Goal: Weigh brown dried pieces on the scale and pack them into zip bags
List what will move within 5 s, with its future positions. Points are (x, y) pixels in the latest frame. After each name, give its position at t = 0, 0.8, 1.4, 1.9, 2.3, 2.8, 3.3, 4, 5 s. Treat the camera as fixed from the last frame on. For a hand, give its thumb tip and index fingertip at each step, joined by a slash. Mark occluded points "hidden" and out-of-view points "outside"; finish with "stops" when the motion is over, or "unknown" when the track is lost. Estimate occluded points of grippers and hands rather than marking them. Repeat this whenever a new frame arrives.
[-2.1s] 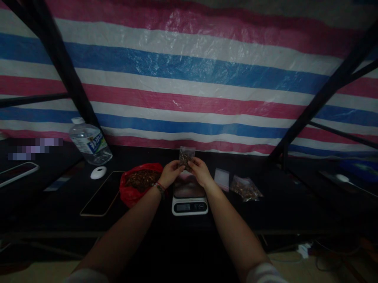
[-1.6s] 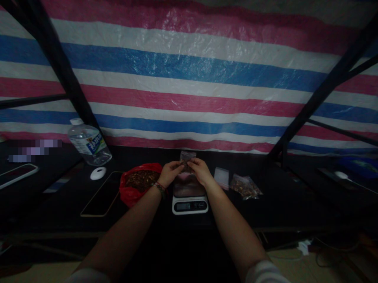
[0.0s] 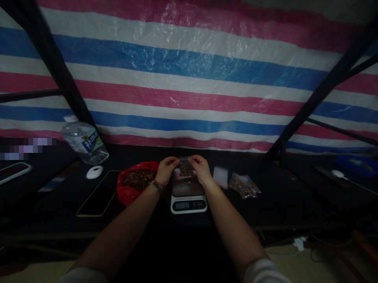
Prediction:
small clear zip bag of brown pieces: (185, 168) (183, 171) (185, 168) (218, 174) (240, 178) (241, 176) stops
small clear plastic cup: hidden hidden hidden (213, 186) (213, 186) (213, 186) (214, 183) (197, 155) (199, 160)
red plastic bag of brown dried pieces: (137, 182) (137, 182) (137, 182) (137, 182) (137, 182) (137, 182) (137, 182) (146, 182) (165, 159)
left hand: (180, 161)/(179, 161) (182, 163)/(181, 163) (179, 162)/(179, 160) (181, 163)/(182, 158) (182, 164)/(182, 159) (181, 164)/(183, 162) (182, 181)/(184, 181) (153, 176)/(154, 178) (168, 162)/(167, 165)

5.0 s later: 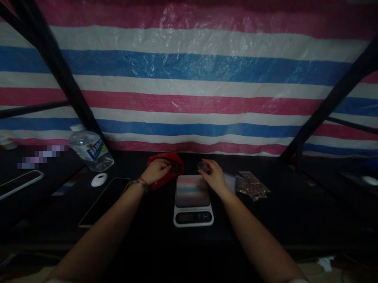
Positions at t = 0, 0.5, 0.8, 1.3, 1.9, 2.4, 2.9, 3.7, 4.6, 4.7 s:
small clear plastic cup: (203, 167) (202, 168) (202, 168) (200, 168) (196, 168) (190, 177) stops
left hand: (171, 168)/(171, 172) (178, 170)/(174, 167) (177, 166)/(173, 167) (174, 161)/(173, 162) (173, 156)/(172, 157) (171, 154)/(175, 159) (173, 158)/(177, 163) (176, 159)/(178, 162) (179, 160)/(180, 163) (179, 161)/(181, 163)
right hand: (200, 170)/(202, 160) (199, 172)/(200, 162) (199, 172)/(200, 162) (197, 171)/(200, 159) (195, 174)/(194, 163) (188, 181)/(186, 171) (183, 185)/(184, 176) stops

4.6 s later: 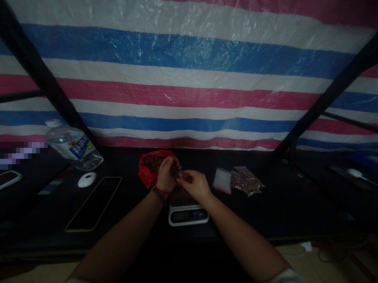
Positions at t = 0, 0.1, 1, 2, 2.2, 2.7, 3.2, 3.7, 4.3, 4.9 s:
small clear plastic cup: (185, 177) (185, 177) (185, 178) (184, 178) (184, 177) (185, 176) (185, 176) (184, 177) (169, 161) (165, 159)
handful of brown dried pieces: (174, 170) (174, 170) (173, 170) (176, 172) (177, 172) (175, 171) (177, 171) (180, 173) (169, 160) (164, 159)
left hand: (173, 159)/(175, 161) (174, 159)/(176, 161) (171, 160)/(174, 161) (173, 159)/(176, 163) (172, 158)/(177, 163) (170, 158)/(173, 163) (170, 158)/(178, 164) (175, 160)/(183, 167) (167, 156)/(171, 155) (162, 163)/(162, 156)
right hand: (178, 181)/(179, 175) (178, 181)/(179, 176) (177, 182)/(179, 175) (179, 182)/(177, 175) (181, 182)/(179, 172) (180, 178)/(179, 171) (178, 180)/(180, 173) (178, 181)/(177, 175) (163, 169)/(162, 165) (162, 167)/(163, 161)

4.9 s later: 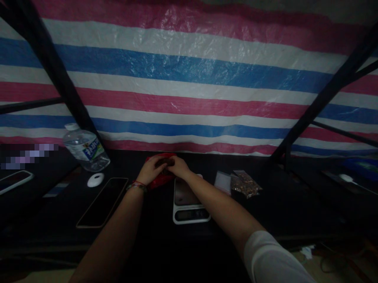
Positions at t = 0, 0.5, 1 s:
small clear plastic cup: (169, 162) (171, 163) (192, 167)
handful of brown dried pieces: (168, 161) (171, 163) (192, 166)
left hand: (166, 164)/(167, 158) (164, 162)/(167, 157) (180, 186)/(180, 187)
right hand: (166, 169)/(167, 163) (170, 169)/(170, 162) (190, 172)/(190, 165)

